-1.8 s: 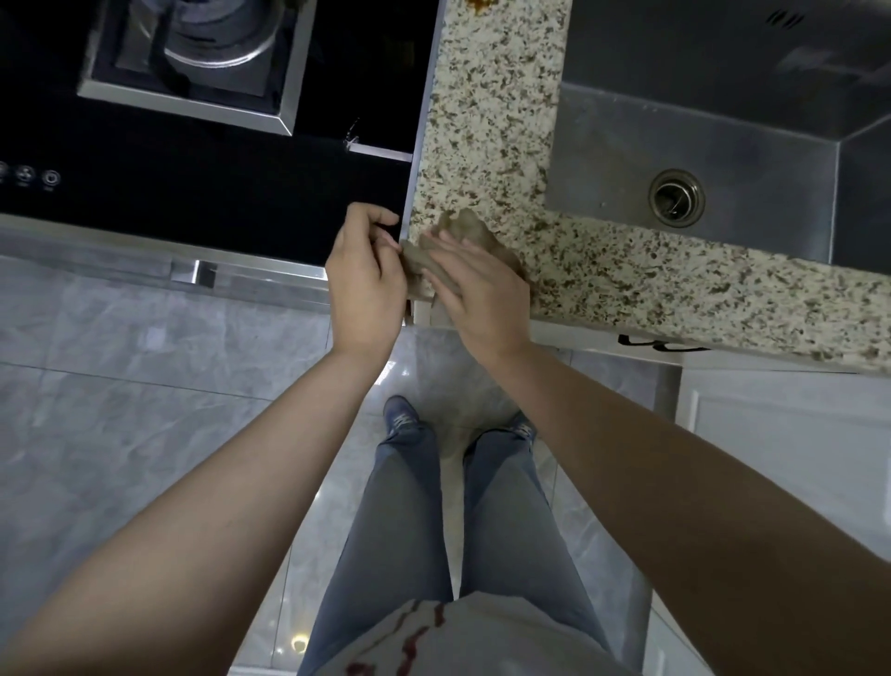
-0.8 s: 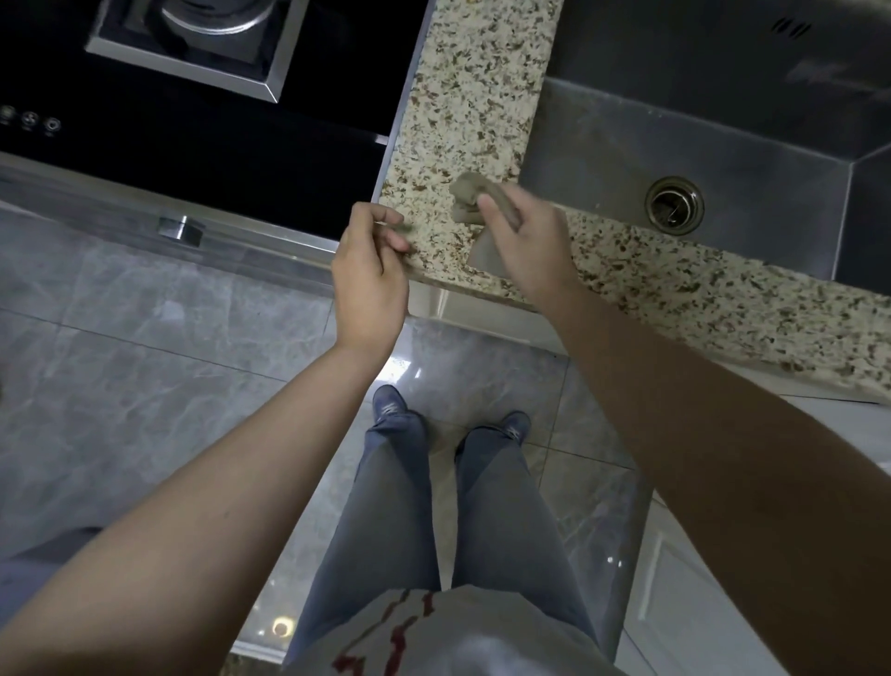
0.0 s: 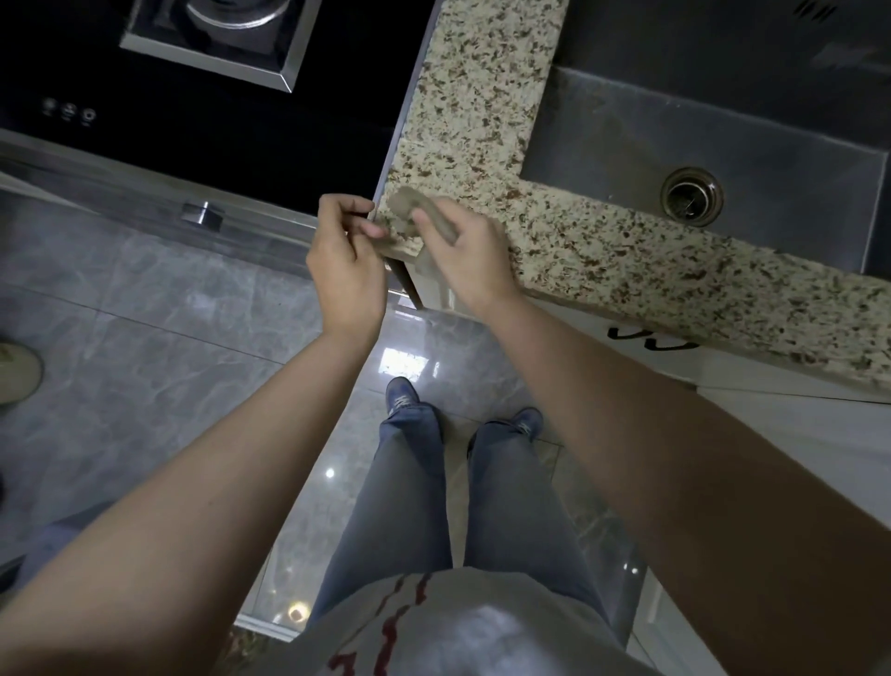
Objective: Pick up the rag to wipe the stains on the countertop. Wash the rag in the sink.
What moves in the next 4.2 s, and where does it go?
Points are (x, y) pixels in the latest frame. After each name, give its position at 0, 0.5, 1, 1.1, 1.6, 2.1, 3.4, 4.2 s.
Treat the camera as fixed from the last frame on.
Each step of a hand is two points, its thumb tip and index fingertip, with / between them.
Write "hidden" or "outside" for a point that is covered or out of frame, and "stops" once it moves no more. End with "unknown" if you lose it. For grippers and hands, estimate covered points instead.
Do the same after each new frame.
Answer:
grey-brown rag: (415, 213) (586, 225) (735, 247) (777, 249) outside outside outside outside
left hand: (347, 242)/(366, 211) (411, 237)/(435, 220) (515, 232)/(542, 221) (553, 244)/(576, 239) (737, 275)/(758, 272) (846, 308)/(862, 304) outside outside
right hand: (421, 221)/(418, 223) (572, 218)/(576, 207) (718, 256)/(715, 244) (771, 257)/(757, 255) outside outside outside outside

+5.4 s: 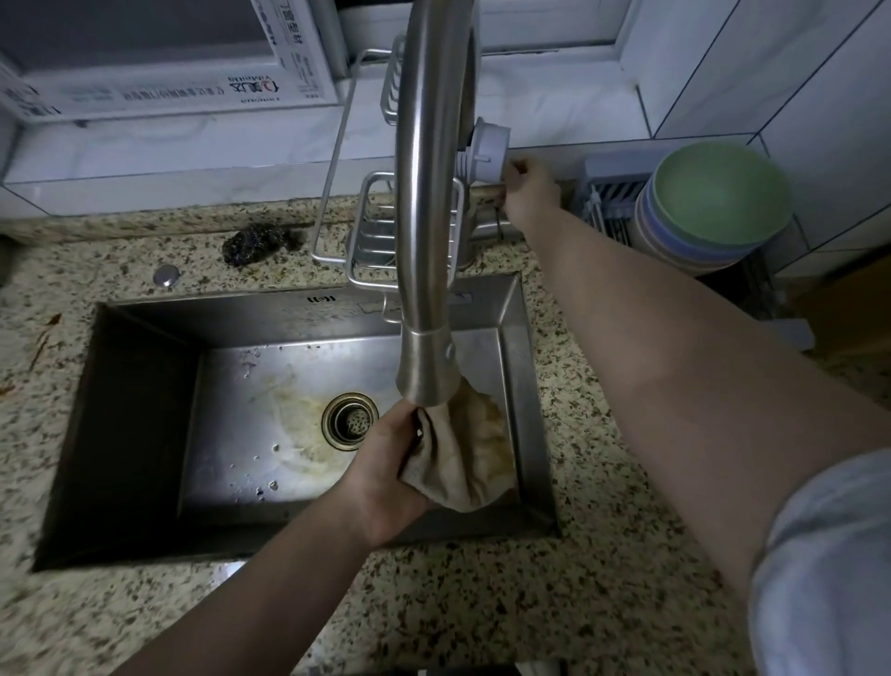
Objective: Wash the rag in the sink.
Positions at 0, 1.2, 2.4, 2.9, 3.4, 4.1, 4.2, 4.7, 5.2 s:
grey-brown rag: (462, 449) (415, 455) (397, 423) (419, 439) (419, 443) (413, 425) (409, 426) (422, 453) (409, 443)
left hand: (433, 393)/(470, 411) (399, 432)/(434, 449) (355, 388)/(385, 382) (410, 422)/(399, 407) (385, 399)/(373, 374) (363, 400)/(376, 393) (365, 405)/(375, 399) (390, 407)/(435, 404) (355, 391)/(431, 403)
right hand: (508, 168)/(503, 182) (439, 428)/(427, 428) (417, 421)/(417, 421) (441, 400)/(438, 409) (427, 443)/(433, 401) (440, 394)/(436, 397) (446, 386)/(434, 391) (388, 397)/(402, 405) (395, 398)/(403, 384)

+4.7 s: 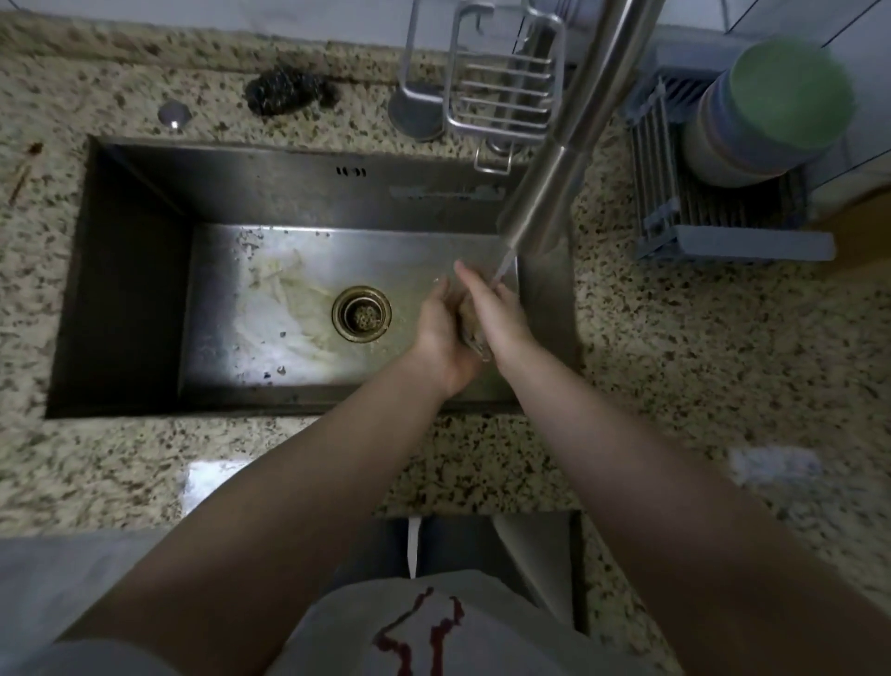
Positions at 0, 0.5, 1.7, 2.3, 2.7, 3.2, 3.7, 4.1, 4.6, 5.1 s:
grey-brown rag: (472, 326) (457, 318) (469, 280) (465, 286) (473, 293) (457, 275) (449, 286) (470, 297) (472, 275) (486, 262)
left hand: (447, 277)/(486, 281) (413, 255)/(479, 282) (387, 290)/(429, 303) (450, 273)/(461, 278) (469, 280)/(443, 274) (466, 269)/(438, 261) (415, 239)/(420, 252) (446, 275)/(439, 276) (393, 275)/(408, 275) (396, 298)/(415, 299)
right hand: (448, 265)/(452, 281) (447, 272)/(451, 262) (485, 235)/(472, 247) (490, 252)/(486, 250) (488, 277)/(490, 279) (482, 261)/(483, 258) (470, 268)/(469, 274) (482, 258)/(482, 262) (478, 237)/(455, 251) (501, 233)/(483, 240)

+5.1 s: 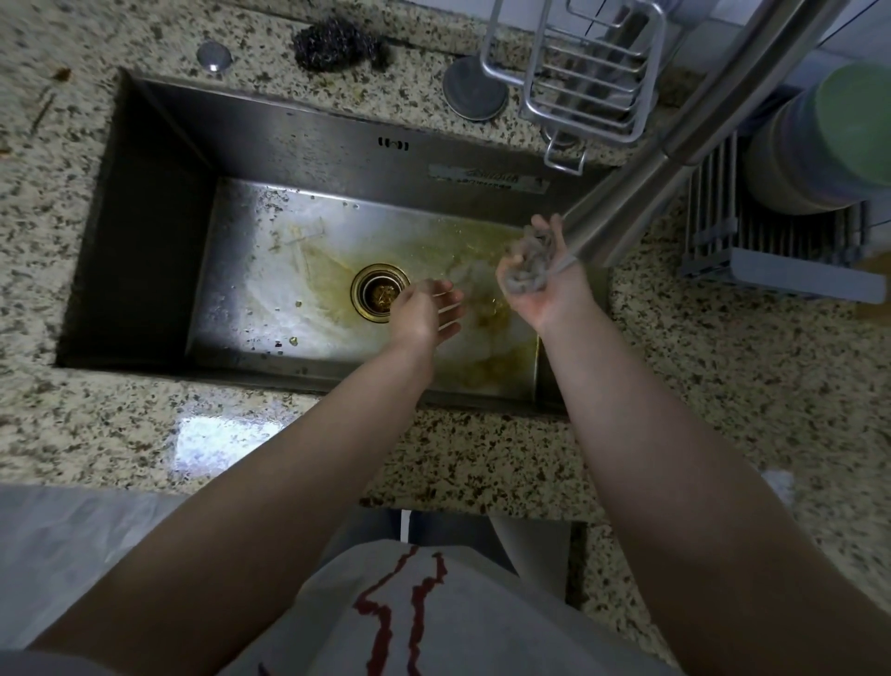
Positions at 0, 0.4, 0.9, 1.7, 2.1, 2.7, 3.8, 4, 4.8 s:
grey-brown rag: (529, 261) (529, 268) (485, 298) (521, 278) (527, 283) (505, 275) (486, 286) (508, 297) (522, 263)
left hand: (430, 286)/(448, 289) (437, 283)/(457, 288) (475, 248)/(515, 263) (447, 255)/(460, 254) (484, 266)/(496, 275) (493, 255)/(488, 244) (453, 233)/(523, 266) (452, 240)/(516, 277) (415, 278)/(463, 288)
right hand: (548, 232)/(530, 237) (553, 229)/(541, 246) (483, 246)/(481, 223) (524, 223)/(507, 219) (568, 239)/(543, 252) (539, 239)/(518, 250) (479, 238)/(489, 233) (502, 245)/(511, 243) (549, 228)/(531, 232)

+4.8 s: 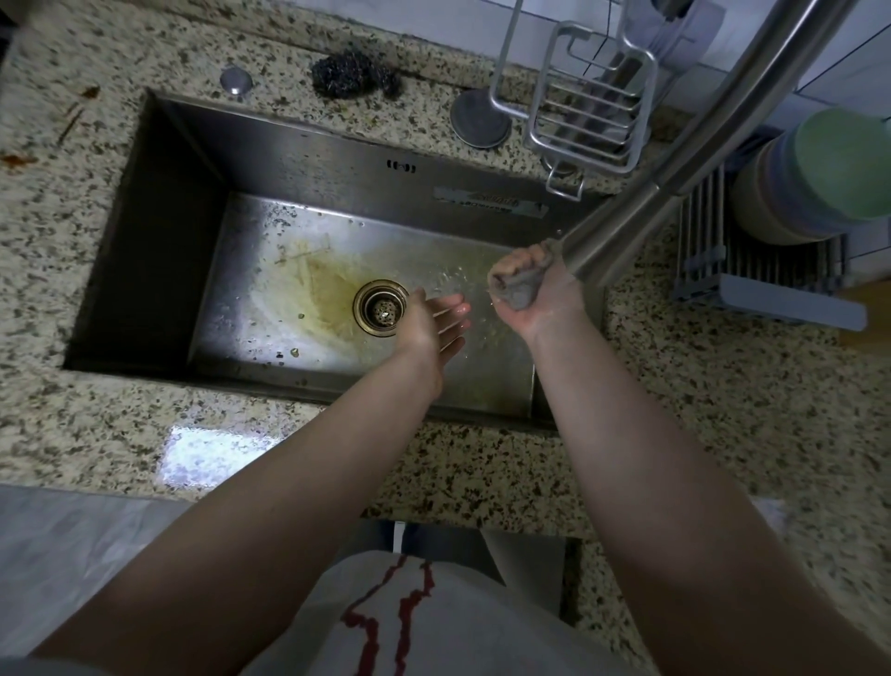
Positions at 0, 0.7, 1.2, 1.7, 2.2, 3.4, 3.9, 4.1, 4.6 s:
grey-brown rag: (522, 282) (523, 284) (493, 311) (517, 307) (518, 280) (524, 284) (516, 318) (529, 323) (530, 306)
left hand: (420, 293)/(466, 304) (420, 292)/(461, 301) (478, 273)/(514, 284) (493, 266)/(477, 222) (414, 281)/(428, 268) (440, 293)/(460, 289) (520, 263)/(542, 285) (545, 277)/(558, 302) (539, 277)/(569, 287)
right hand: (549, 250)/(532, 252) (553, 253)/(533, 252) (566, 263)/(537, 258) (507, 259)/(493, 261) (529, 230)/(518, 238) (521, 242)/(510, 249) (530, 277)/(521, 266) (584, 266)/(583, 251) (595, 269)/(588, 253)

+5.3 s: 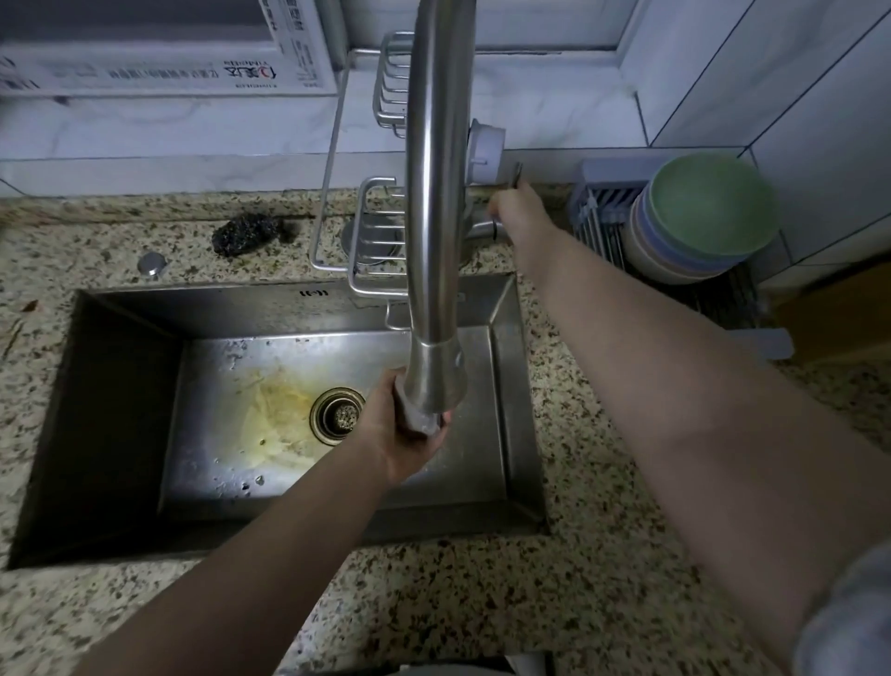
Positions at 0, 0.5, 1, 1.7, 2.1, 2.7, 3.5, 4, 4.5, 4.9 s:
grey-brown rag: (419, 411) (418, 417) (385, 420) (308, 385) (285, 372) (249, 357) (236, 408) (279, 549) (258, 630) (219, 647)
left hand: (423, 371)/(442, 376) (414, 383)/(435, 389) (325, 382)/(311, 349) (218, 415)/(245, 400) (192, 400)/(224, 388) (167, 386)/(199, 384) (182, 410)/(191, 420) (213, 523)/(252, 502) (191, 645)/(214, 610) outside/(176, 605)
right hand: (491, 212)/(496, 189) (480, 347)/(463, 355) (379, 379)/(365, 379) (300, 333)/(290, 367) (262, 302)/(253, 345) (215, 296)/(206, 329) (254, 418)/(246, 353) (247, 545)/(286, 492) (256, 577)/(267, 571) (250, 662)/(299, 553)

